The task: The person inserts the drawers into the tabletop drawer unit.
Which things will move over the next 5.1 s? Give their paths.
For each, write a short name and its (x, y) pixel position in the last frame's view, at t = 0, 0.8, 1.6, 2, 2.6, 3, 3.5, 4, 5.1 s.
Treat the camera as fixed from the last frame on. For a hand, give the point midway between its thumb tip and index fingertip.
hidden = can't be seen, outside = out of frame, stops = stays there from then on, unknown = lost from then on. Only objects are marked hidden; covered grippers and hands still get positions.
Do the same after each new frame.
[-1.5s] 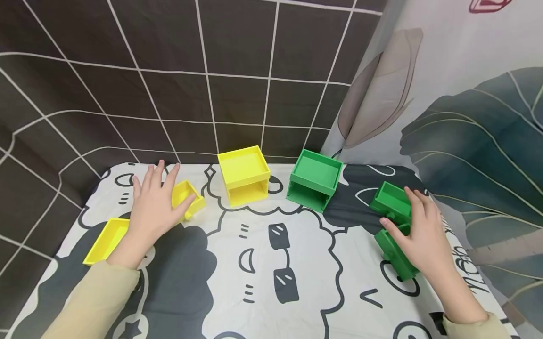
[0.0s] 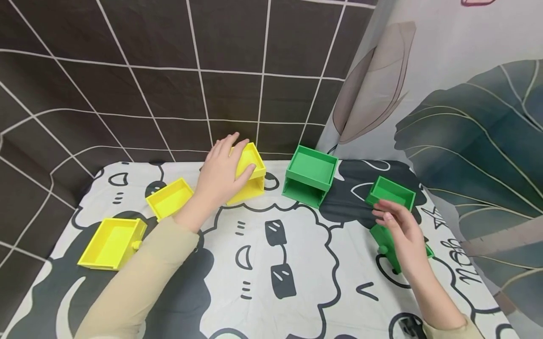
green drawer with knob: (389, 244) (389, 244) (389, 244) (389, 244) (389, 244) (389, 244) (402, 235) (401, 234) (386, 218)
left hand: (252, 153) (296, 146) (307, 149) (302, 151) (302, 150) (303, 151) (303, 152) (301, 152) (295, 156)
right hand: (386, 207) (371, 221) (376, 238) (380, 244) (387, 248) (390, 246) (391, 245) (390, 245) (384, 238)

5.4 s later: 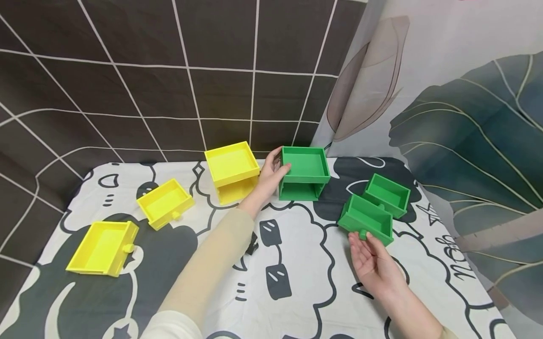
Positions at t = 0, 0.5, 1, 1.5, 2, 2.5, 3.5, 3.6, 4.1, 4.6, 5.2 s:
green drawer with knob: (367, 219) (349, 215) (333, 212) (315, 208) (306, 204) (304, 202) (307, 199) (307, 199) (304, 195) (305, 190) (305, 185)
right hand: (368, 234) (352, 232) (337, 230) (320, 226) (312, 223) (310, 219) (313, 216) (313, 215) (309, 208) (309, 199) (308, 190)

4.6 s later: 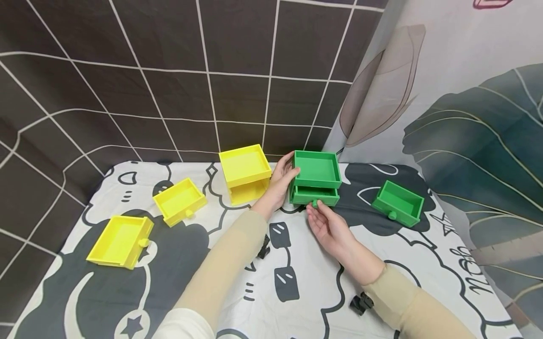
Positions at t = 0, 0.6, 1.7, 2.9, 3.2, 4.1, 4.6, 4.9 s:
right hand: (320, 203) (319, 193) (328, 202) (362, 214) (370, 214) (391, 217) (396, 217) (400, 216)

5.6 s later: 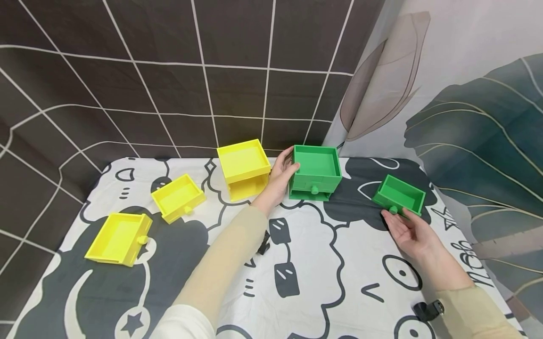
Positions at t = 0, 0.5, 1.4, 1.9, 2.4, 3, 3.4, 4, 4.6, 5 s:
green drawer with knob: (400, 197) (399, 197) (398, 201) (386, 202) (370, 204) (353, 211) (347, 216) (329, 216) (315, 213) (312, 210)
right hand: (404, 209) (401, 208) (401, 212) (389, 216) (377, 220) (360, 230) (354, 235) (335, 236) (320, 231) (316, 227)

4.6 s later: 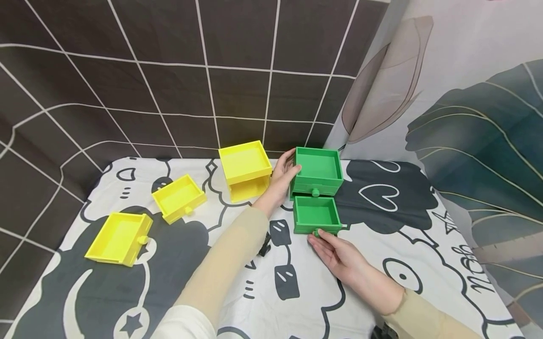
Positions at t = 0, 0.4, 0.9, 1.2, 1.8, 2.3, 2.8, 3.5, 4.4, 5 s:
green drawer with knob: (316, 215) (314, 211) (313, 210) (314, 209) (313, 206) (313, 203) (313, 199) stops
right hand: (321, 233) (317, 229) (317, 227) (317, 225) (316, 219) (316, 214) (316, 207) (316, 202) (316, 201) (317, 206)

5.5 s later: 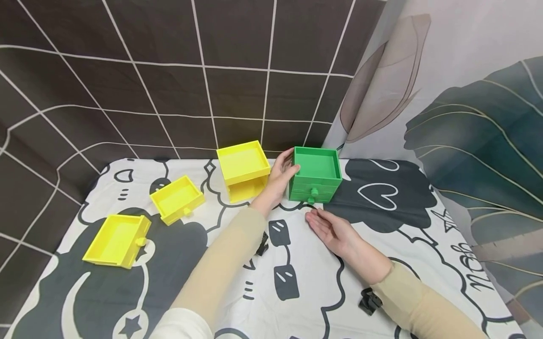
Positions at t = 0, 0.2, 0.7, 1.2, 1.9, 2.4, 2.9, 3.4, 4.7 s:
left hand: (300, 156) (300, 157) (296, 165) (289, 180) (264, 197) (233, 202) (207, 207) (191, 214) (180, 215)
right hand: (320, 211) (322, 212) (327, 213) (325, 209) (321, 203) (309, 196) (297, 185) (285, 176) (269, 145)

